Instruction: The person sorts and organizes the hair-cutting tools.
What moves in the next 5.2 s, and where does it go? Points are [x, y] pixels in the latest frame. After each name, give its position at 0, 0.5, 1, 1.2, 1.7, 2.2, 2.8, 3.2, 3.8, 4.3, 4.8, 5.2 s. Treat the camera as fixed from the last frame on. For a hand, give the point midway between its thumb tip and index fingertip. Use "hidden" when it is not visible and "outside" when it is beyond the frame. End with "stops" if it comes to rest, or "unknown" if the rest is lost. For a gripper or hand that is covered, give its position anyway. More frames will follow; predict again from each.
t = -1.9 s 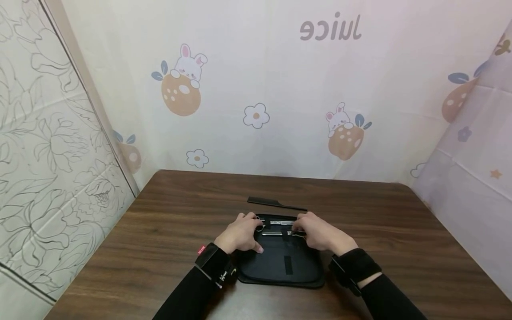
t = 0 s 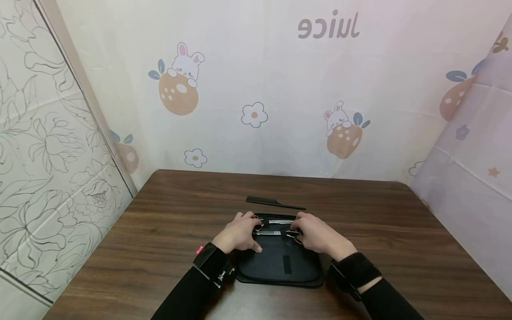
right hand: [303, 236] [302, 237] [299, 236] [299, 236] [299, 236] [299, 236] [299, 235] [300, 235] [300, 220] [298, 207] [294, 209] [299, 213]

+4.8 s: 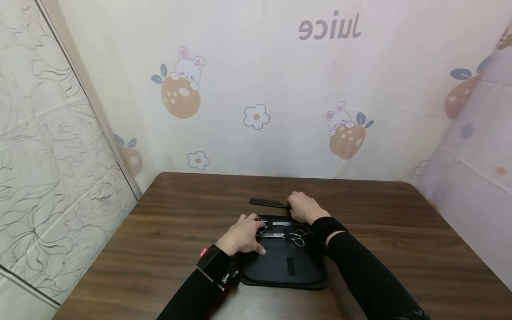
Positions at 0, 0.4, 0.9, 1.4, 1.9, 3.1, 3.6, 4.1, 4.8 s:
black tail comb: [275, 204] [277, 205] [279, 206] [282, 206] [279, 207] [275, 214] [271, 222] [269, 231] [263, 237]
left hand: [273, 240] [274, 241] [274, 241] [274, 240] [274, 240] [280, 218] [281, 221] [281, 231] [273, 239]
right hand: [298, 210] [303, 214] [303, 215] [307, 212] [305, 214] [303, 223] [301, 230] [301, 238] [304, 241]

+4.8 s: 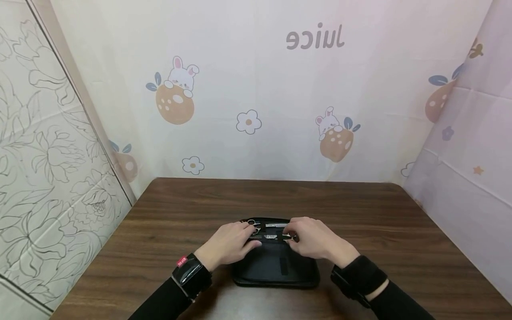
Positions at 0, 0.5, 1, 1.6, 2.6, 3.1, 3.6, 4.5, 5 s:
black tail comb: [255, 237] [246, 245] [238, 255] [230, 259] [234, 260] [241, 258] [246, 258] [254, 260] [255, 261]
left hand: [265, 239] [256, 245] [247, 253] [236, 261] [241, 258] [248, 258] [250, 261] [259, 264] [260, 264]

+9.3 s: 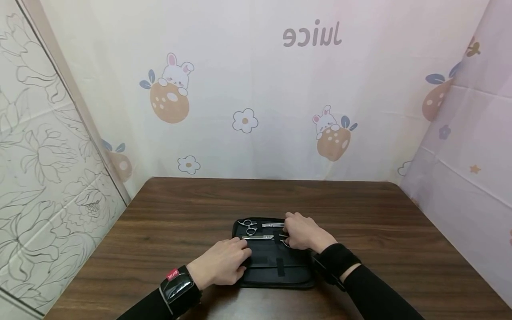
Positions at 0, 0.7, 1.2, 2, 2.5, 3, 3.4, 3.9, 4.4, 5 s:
left hand: [252, 267] [254, 266] [256, 266] [258, 266] [262, 267] [262, 265] [258, 260] [248, 235] [243, 226] [245, 224]
right hand: [294, 240] [293, 241] [294, 242] [294, 242] [294, 241] [294, 241] [293, 239] [292, 236] [293, 233] [298, 227]

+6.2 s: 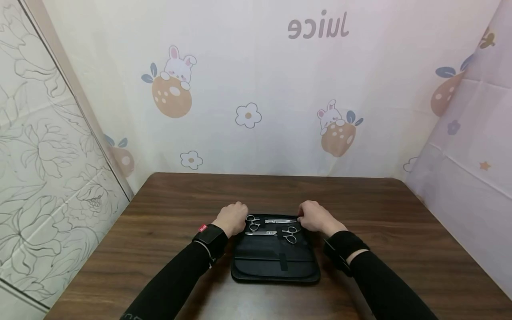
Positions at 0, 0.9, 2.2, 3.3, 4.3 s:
black zippered tool case: [275, 248] [275, 249] [274, 245] [271, 237] [271, 237]
left hand: [251, 219] [250, 219] [251, 215] [250, 208] [250, 208]
right hand: [306, 220] [306, 220] [306, 215] [306, 207] [306, 206]

